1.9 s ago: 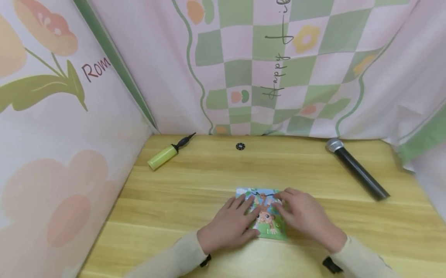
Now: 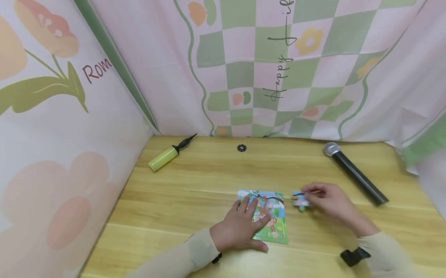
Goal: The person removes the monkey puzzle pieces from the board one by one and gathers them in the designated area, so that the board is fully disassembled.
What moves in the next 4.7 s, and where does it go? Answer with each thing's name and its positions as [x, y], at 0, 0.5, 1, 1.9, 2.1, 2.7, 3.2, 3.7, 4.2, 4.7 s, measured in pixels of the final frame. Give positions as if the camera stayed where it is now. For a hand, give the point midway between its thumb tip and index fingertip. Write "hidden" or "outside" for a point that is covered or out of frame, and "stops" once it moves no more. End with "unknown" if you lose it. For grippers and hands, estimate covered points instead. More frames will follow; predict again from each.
monkey puzzle board: [263, 217] [263, 217] [263, 217] [263, 217] [263, 217] [263, 217] [263, 217] [263, 217] [263, 217] [242, 211]
blue corner puzzle piece with branch: [300, 200] [335, 209] stops
blue edge puzzle piece with monkey tail: [261, 198] [261, 198] [261, 198] [261, 198] [259, 197] [259, 197] [264, 200] [307, 210] stops
corner puzzle piece with cloud and leaves: [245, 195] [245, 195] [245, 195] [245, 195] [245, 195] [245, 195] [245, 195] [245, 195] [245, 195] [228, 194]
edge puzzle piece with monkey eye and ear: [277, 216] [277, 216] [277, 216] [277, 216] [277, 216] [277, 216] [277, 216] [277, 216] [277, 216] [256, 211]
green corner puzzle piece with monkey arm: [278, 233] [278, 233] [278, 233] [278, 233] [278, 233] [278, 233] [278, 233] [278, 233] [278, 233] [256, 225]
left hand: [279, 232] [280, 233] [280, 230] [275, 234] [275, 236] [275, 237] [275, 237] [275, 237] [275, 234] [255, 228]
right hand: [312, 193] [346, 202] [317, 200] [271, 199] [272, 197] [272, 196] [280, 198] [320, 204] [320, 199] [280, 195]

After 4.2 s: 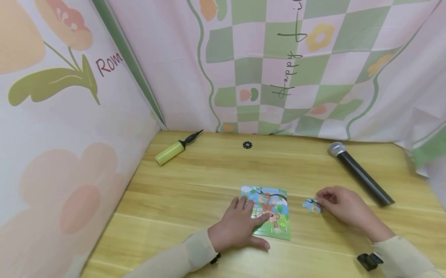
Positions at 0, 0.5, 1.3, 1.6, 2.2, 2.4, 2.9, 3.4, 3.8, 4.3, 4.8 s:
monkey puzzle board: [265, 212] [247, 207] [239, 205] stops
corner puzzle piece with cloud and leaves: [249, 192] [233, 189] [225, 189] [226, 189] [247, 187] [277, 193] [277, 202] hidden hidden hidden hidden
edge puzzle piece with monkey eye and ear: [280, 212] [260, 207] hidden hidden [252, 205] [252, 205] [252, 205] [252, 205] [252, 205] [252, 203] [281, 205]
green corner puzzle piece with monkey arm: [280, 229] [260, 221] [252, 220] stops
left hand: [279, 231] [259, 223] [252, 226] stops
right hand: [325, 197] [285, 192] [239, 187] [238, 186] [261, 179] [290, 186] [290, 196] [273, 199] [264, 202] [263, 202] [298, 204]

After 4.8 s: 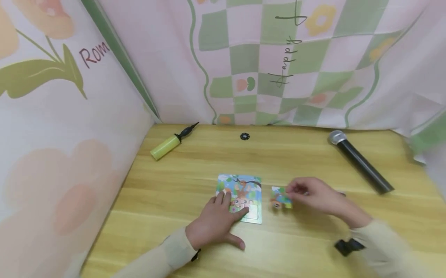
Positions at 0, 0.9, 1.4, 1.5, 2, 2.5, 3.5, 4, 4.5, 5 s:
edge puzzle piece with monkey eye and ear: [281, 198] [341, 225] [343, 226] stops
center puzzle piece with monkey face: [239, 198] [239, 198] [239, 198] [239, 198] [239, 198] [236, 197] [272, 199] [316, 219] stops
right hand: [298, 196] [355, 218] [355, 217] [349, 215] [275, 198] [247, 191] [283, 191] [327, 214] stops

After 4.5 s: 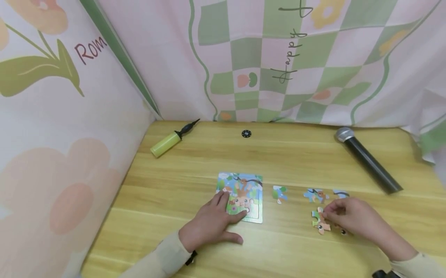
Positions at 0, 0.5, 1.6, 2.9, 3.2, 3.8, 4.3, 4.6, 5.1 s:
edge puzzle piece with little house: hidden hidden [224, 194] [286, 223] [284, 222] hidden hidden hidden [284, 220]
green corner puzzle piece with monkey arm: [253, 212] [253, 212] [253, 212] [253, 212] [253, 212] [253, 212] [252, 210] [255, 208] [344, 254]
left hand: [254, 227] [254, 226] [235, 191] stops
right hand: [331, 215] [329, 213] [240, 194] [301, 219] [296, 215] [260, 207] [261, 203] [269, 202] [356, 242]

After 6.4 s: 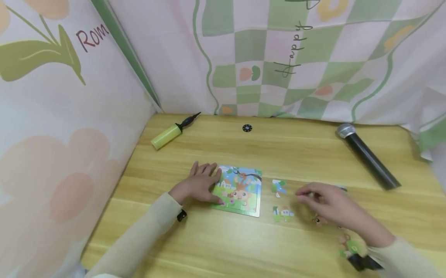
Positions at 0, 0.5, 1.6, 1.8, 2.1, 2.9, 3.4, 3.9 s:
green edge puzzle piece with pink flower: [236, 205] [236, 204] [296, 226] [315, 245] [316, 246] stops
right hand: [306, 198] [248, 199] [308, 221] [330, 238] [332, 242] [305, 218] [237, 191] [234, 191]

